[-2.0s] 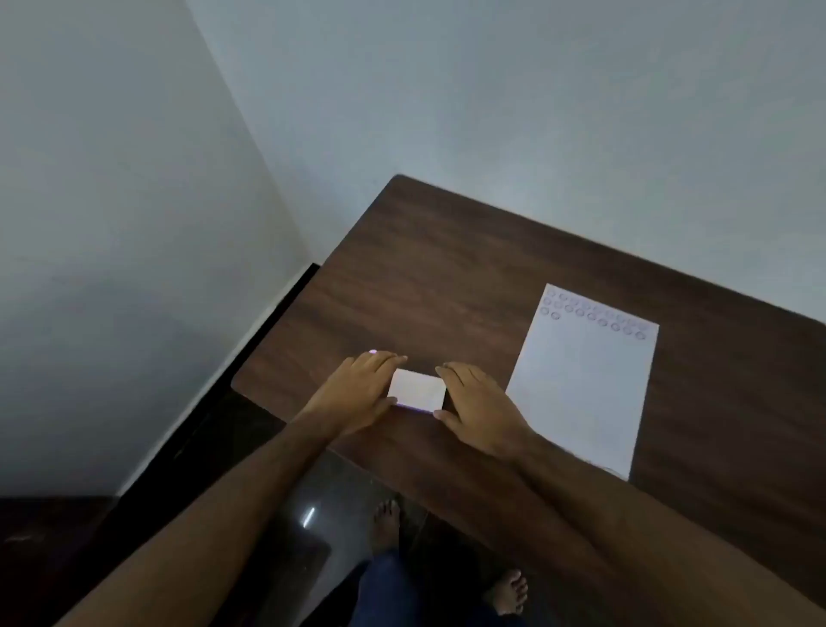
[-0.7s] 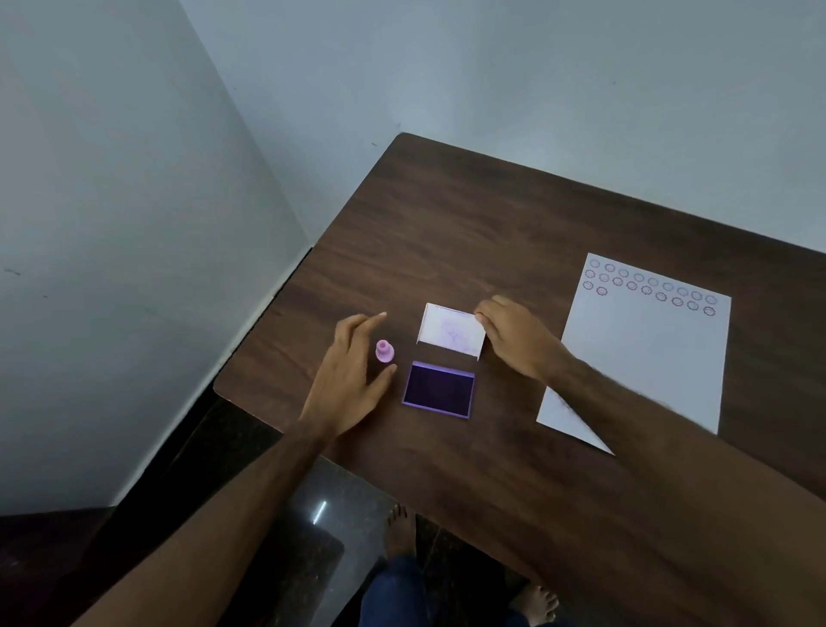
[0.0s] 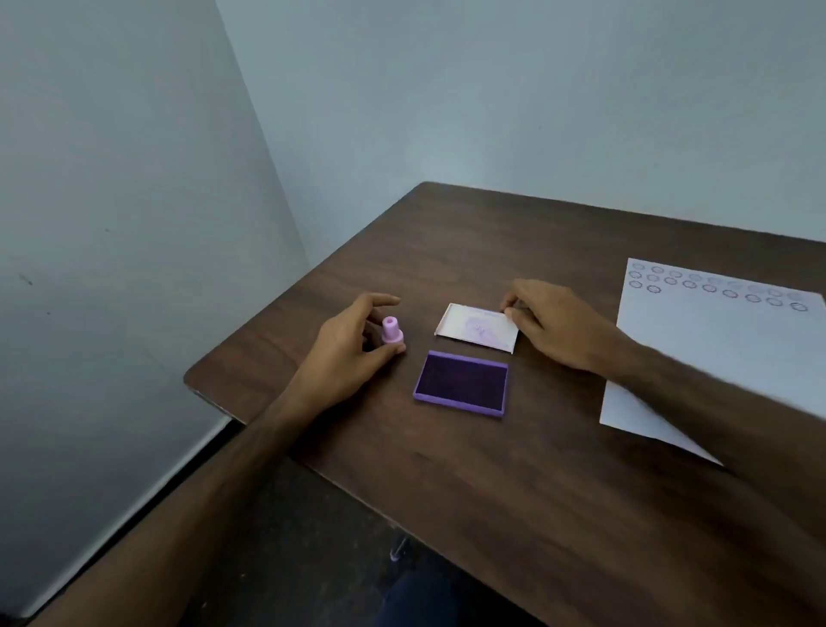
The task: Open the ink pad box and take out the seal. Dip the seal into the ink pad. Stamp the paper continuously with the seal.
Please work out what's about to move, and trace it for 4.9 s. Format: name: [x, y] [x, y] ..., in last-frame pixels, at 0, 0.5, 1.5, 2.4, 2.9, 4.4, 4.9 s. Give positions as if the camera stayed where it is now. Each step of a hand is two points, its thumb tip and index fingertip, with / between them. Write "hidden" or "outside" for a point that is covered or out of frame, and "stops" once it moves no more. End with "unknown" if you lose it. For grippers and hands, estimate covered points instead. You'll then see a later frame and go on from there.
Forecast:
small pink seal stamp: [391, 328] [394, 341] [442, 319] [444, 379] [442, 381] [819, 364] outside
round pink seal cap: [394, 340] [397, 352] [397, 355] hidden hidden [403, 356] [403, 356]
white stamped paper sheet: [723, 356] [723, 356] [723, 356] [723, 356] [723, 356] [761, 389] outside
left hand: [403, 336]/[396, 300] [408, 341]/[397, 299] [405, 351]/[399, 295] [445, 409]/[440, 358] [445, 410]/[441, 359] [662, 407]/[657, 360] [744, 530]/[744, 478]
right hand: [511, 310]/[507, 311] [414, 324]/[421, 312] [450, 315]/[450, 316] [450, 371]/[451, 364] [447, 378]/[450, 371] [814, 363]/[789, 361] outside

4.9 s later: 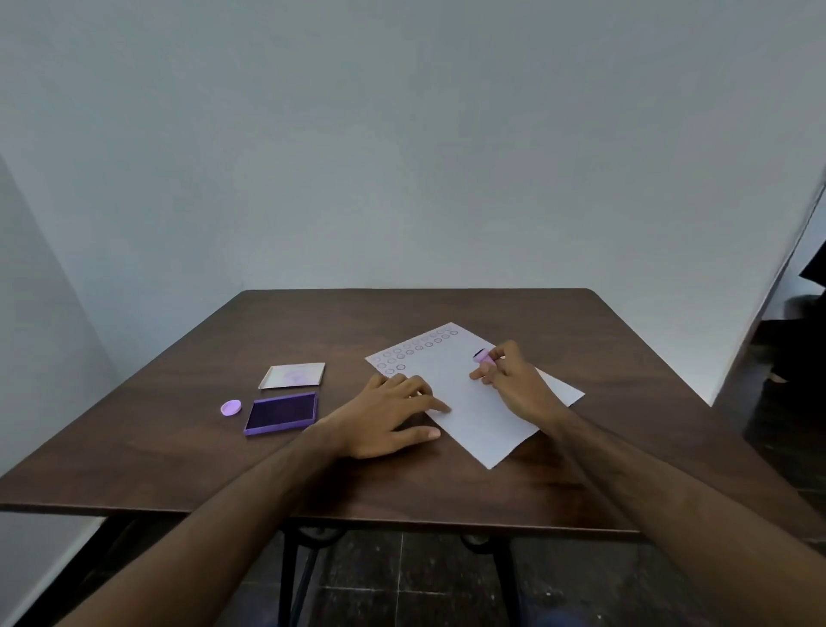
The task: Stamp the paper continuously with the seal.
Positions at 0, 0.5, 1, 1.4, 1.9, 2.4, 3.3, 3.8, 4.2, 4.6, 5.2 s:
small pink seal stamp: [484, 358] [509, 397] [457, 375] [438, 379] [418, 420] stops
white stamped paper sheet: [470, 390] [487, 436] [492, 437] [480, 437] stops
left hand: [437, 423]/[444, 405] [393, 414]/[401, 399] [398, 426]/[407, 413] [399, 423]/[407, 400] [397, 423]/[407, 406] [396, 423]/[407, 408] [394, 425]/[405, 412] [394, 427]/[405, 405] stops
right hand: [483, 359]/[482, 361] [510, 402]/[510, 401] [456, 389]/[449, 373] [441, 384]/[438, 377] [411, 424]/[413, 416] [411, 423]/[412, 416] [411, 427]/[417, 422] [416, 431]/[416, 424] stops

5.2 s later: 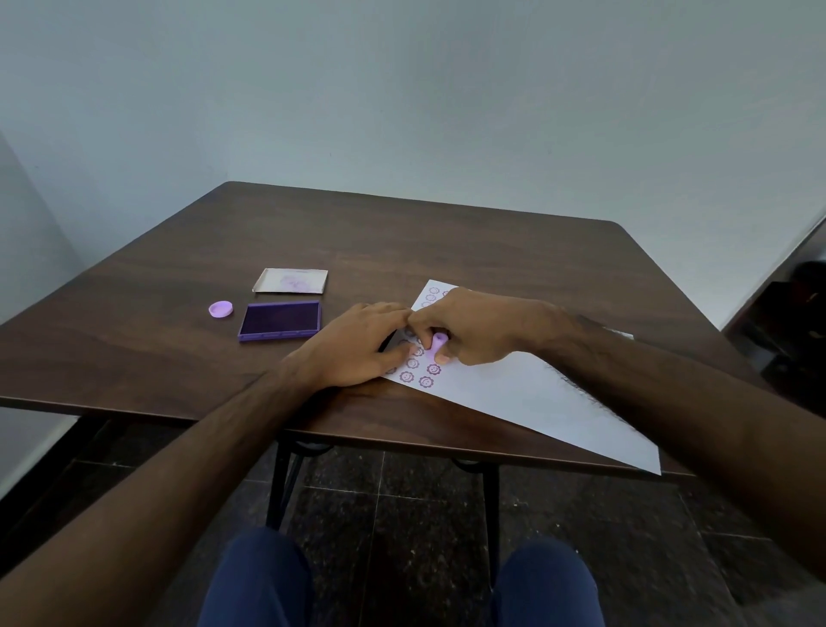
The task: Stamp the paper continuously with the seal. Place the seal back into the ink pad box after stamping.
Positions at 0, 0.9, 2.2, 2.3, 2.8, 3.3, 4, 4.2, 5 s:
small pink seal stamp: [439, 344] [439, 344] [465, 250] [428, 252] [327, 271] [322, 263] [385, 301] [378, 303] [337, 272]
round pink seal cap: [221, 309] [221, 309] [221, 309] [221, 309] [225, 308] [231, 285] [359, 305] [362, 311] [325, 276]
left hand: [409, 345]/[419, 323] [409, 346]/[420, 324] [354, 298]/[373, 284] [291, 293]/[307, 269] [215, 297]/[215, 286] [242, 289]/[237, 276] [378, 319]/[358, 293] [384, 327]/[359, 275] [346, 278]/[339, 261]
right hand: [435, 354]/[434, 344] [434, 352]/[434, 342] [470, 250]/[461, 256] [432, 250]/[424, 255] [330, 268]/[317, 270] [324, 262]/[312, 263] [385, 297]/[379, 294] [378, 299]/[376, 298] [337, 271]/[341, 263]

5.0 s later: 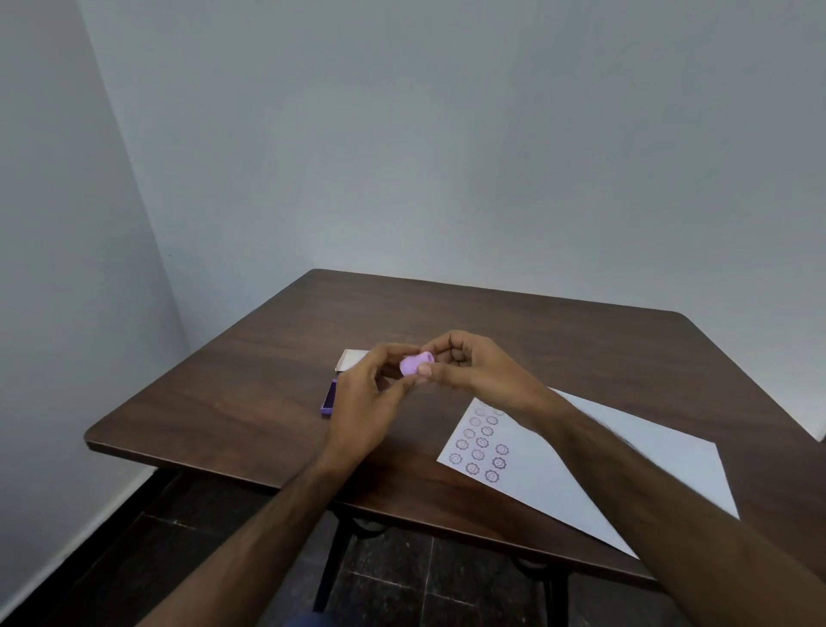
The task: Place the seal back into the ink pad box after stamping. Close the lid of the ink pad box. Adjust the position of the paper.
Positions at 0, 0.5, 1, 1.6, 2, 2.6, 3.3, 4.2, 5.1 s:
white ink pad lid: [352, 359] [352, 359] [360, 359] [367, 341] [360, 349] [360, 364] [358, 369] [357, 396] [343, 392]
small pink seal stamp: [418, 363] [296, 370] hidden hidden hidden hidden hidden [297, 370] [297, 370]
round pink seal cap: [408, 367] [298, 379] hidden hidden hidden hidden hidden hidden [298, 381]
left hand: [426, 370]/[420, 354] [302, 363]/[290, 377] [328, 342]/[341, 329] [336, 336]/[340, 315] [320, 353]/[326, 326] [322, 364]/[327, 353] [320, 366]/[322, 358] [337, 413]/[330, 397] [409, 411]/[411, 397]
right hand: [420, 364]/[422, 355] [397, 347]/[395, 346] [410, 360]/[403, 364] [402, 350]/[401, 338] [394, 353]/[396, 339] [392, 360]/[394, 358] [391, 366]/[388, 368] [376, 411]/[375, 385] [505, 398]/[491, 384]

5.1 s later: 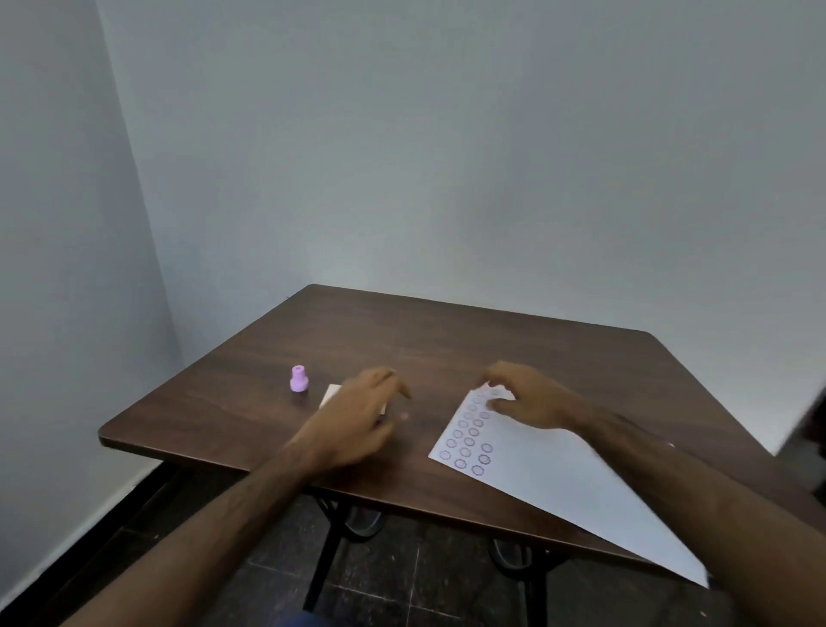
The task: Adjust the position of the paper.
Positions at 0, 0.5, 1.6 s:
white stamped paper sheet: [558, 463] [544, 452] [503, 356]
left hand: [404, 411]/[406, 398] [524, 455]/[512, 433] [489, 366]/[478, 349]
right hand: [489, 402]/[477, 390] [552, 441]/[544, 414] [511, 367]/[516, 349]

